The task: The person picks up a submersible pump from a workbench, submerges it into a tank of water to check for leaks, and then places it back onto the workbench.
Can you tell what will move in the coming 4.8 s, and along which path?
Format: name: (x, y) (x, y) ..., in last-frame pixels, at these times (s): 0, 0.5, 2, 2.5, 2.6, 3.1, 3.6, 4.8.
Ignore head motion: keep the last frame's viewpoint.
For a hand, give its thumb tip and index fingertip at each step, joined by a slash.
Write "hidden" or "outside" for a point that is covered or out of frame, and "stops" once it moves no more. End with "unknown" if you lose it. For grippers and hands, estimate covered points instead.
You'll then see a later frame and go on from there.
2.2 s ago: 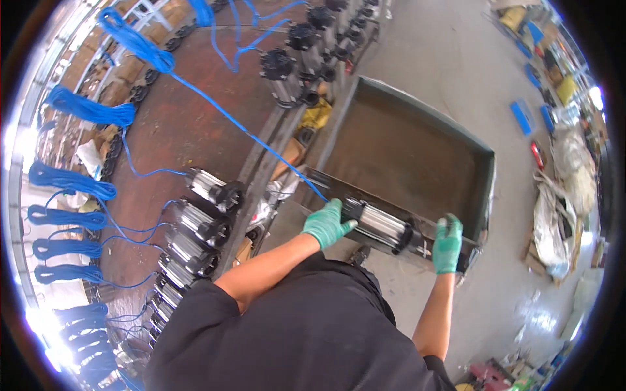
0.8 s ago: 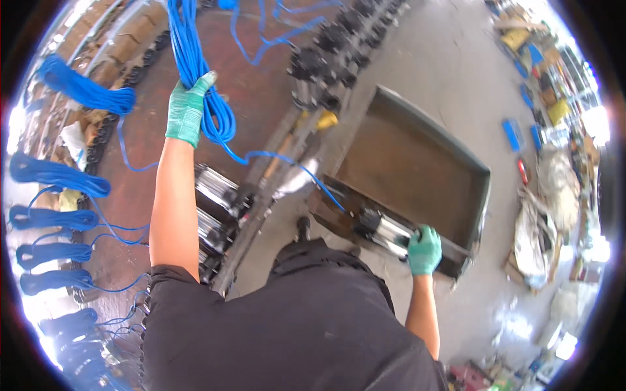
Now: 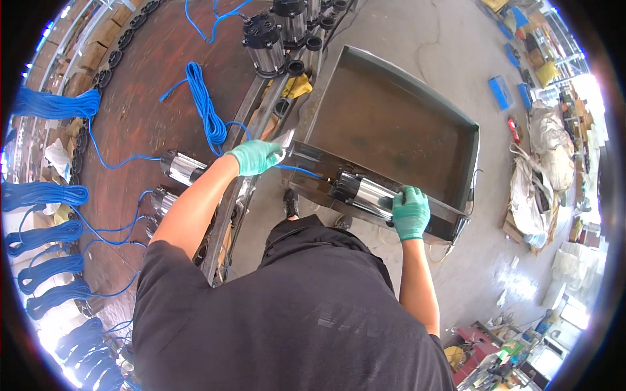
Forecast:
steel and black submersible pump: (374, 197) (373, 196) (371, 198) (370, 196) (369, 195) (361, 193) (358, 189) (354, 189)
metal test valve fitting: (283, 144) (305, 155) (316, 176) (318, 174) (320, 174) (315, 175) stops
left hand: (276, 160)/(283, 152) (293, 156)/(296, 148) (303, 180)/(305, 169) (307, 178)/(312, 164) (313, 172)/(316, 170) (306, 177)/(305, 170) (297, 166)/(293, 157) (300, 176)/(292, 166)
right hand: (402, 193)/(404, 189) (402, 192)/(403, 189) (400, 193)/(403, 190) (401, 193)/(403, 190) (399, 191)/(402, 187) (391, 194)/(396, 194) stops

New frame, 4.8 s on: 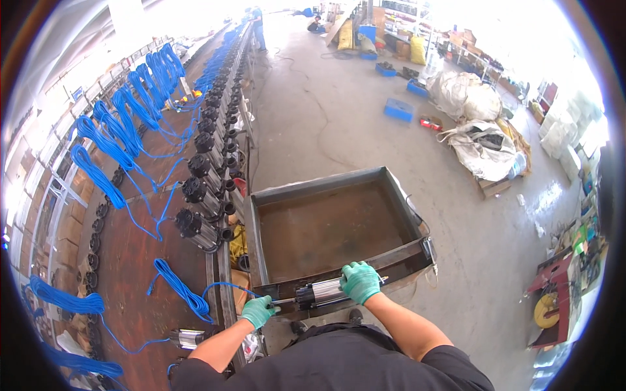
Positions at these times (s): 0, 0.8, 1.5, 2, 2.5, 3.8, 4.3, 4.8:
steel and black submersible pump: (329, 291) (329, 292) (327, 292) (319, 290) (319, 294) (342, 294) stops
metal air nozzle with hose: (431, 252) (431, 252) (431, 252) (431, 252) (423, 250) (259, 319) stops
left hand: (279, 308)/(270, 304) (277, 308)/(272, 303) (274, 295)/(276, 305) (261, 296)/(264, 297) (264, 323)/(261, 319) (252, 296)/(258, 304) (260, 295)/(266, 303) (260, 294)/(265, 302)
right hand: (344, 276)/(348, 274) (344, 276)/(348, 274) (343, 277)/(348, 274) (338, 276)/(341, 271) (420, 260)/(418, 264) (347, 273)/(347, 270) stops

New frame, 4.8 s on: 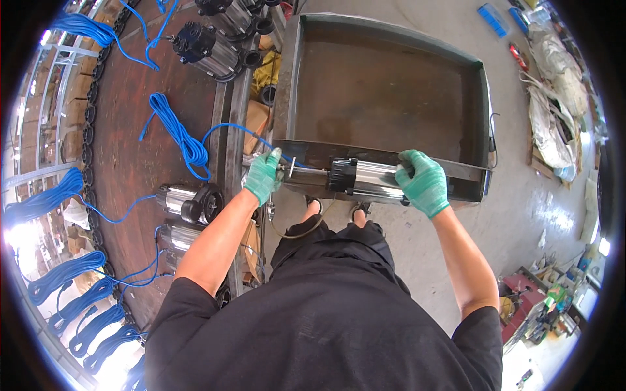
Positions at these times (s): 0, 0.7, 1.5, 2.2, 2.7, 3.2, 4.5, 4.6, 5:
steel and black submersible pump: (375, 180) (365, 174) (359, 174) (377, 178) (428, 142) (408, 116) (387, 113) stops
metal test valve fitting: (304, 170) (304, 170) (304, 170) (304, 170) (351, 110) (358, 103) (347, 105) stops
metal air nozzle with hose: (273, 181) (441, 224) (474, 183) (487, 182) stops
left hand: (279, 148)/(283, 160) (417, 187)/(418, 185) (282, 183)/(288, 180) (256, 138)/(260, 126) (250, 144)/(247, 140) (334, 122)/(323, 127) (316, 118)/(305, 129) stops
right hand: (403, 167)/(405, 157) (440, 251)/(440, 244) (468, 197)/(470, 195) (408, 188)/(409, 177) (477, 151)/(473, 149) (433, 111)/(434, 106) (462, 138)/(463, 146) stops

